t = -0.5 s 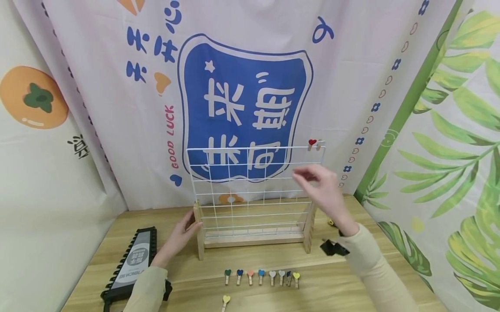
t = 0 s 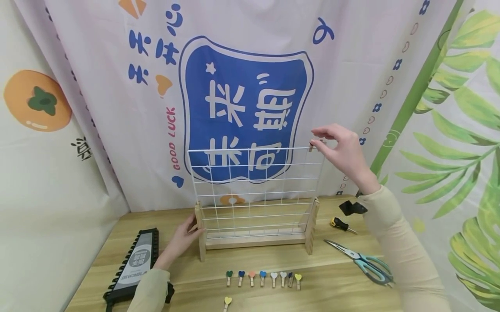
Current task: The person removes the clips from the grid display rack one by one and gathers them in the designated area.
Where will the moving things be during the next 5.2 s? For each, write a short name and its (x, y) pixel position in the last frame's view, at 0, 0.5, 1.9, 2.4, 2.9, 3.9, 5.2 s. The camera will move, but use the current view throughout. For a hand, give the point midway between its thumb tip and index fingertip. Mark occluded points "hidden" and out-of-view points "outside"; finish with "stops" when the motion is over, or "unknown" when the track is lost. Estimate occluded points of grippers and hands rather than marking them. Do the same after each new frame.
red heart wooden clip: (312, 146) (311, 146) (312, 144) (300, 183) (269, 242) (242, 306) (244, 304)
right hand: (306, 138) (304, 141) (308, 138) (293, 179) (260, 241) (234, 297) (246, 264)

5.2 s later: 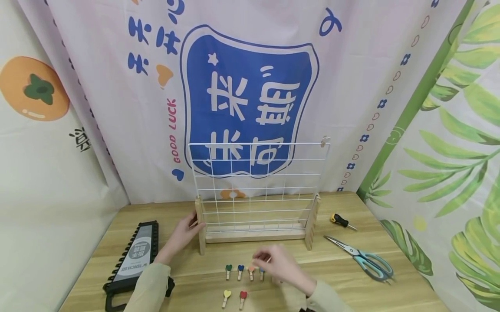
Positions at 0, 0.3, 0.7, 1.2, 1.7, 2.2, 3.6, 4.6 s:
white heart wooden clip: (324, 141) (324, 141) (324, 141) (324, 143) (324, 143) (325, 143) (268, 266) (257, 302)
right hand: (246, 260) (273, 209) (313, 153) (319, 138) (320, 140) (321, 141) (260, 266) (249, 295)

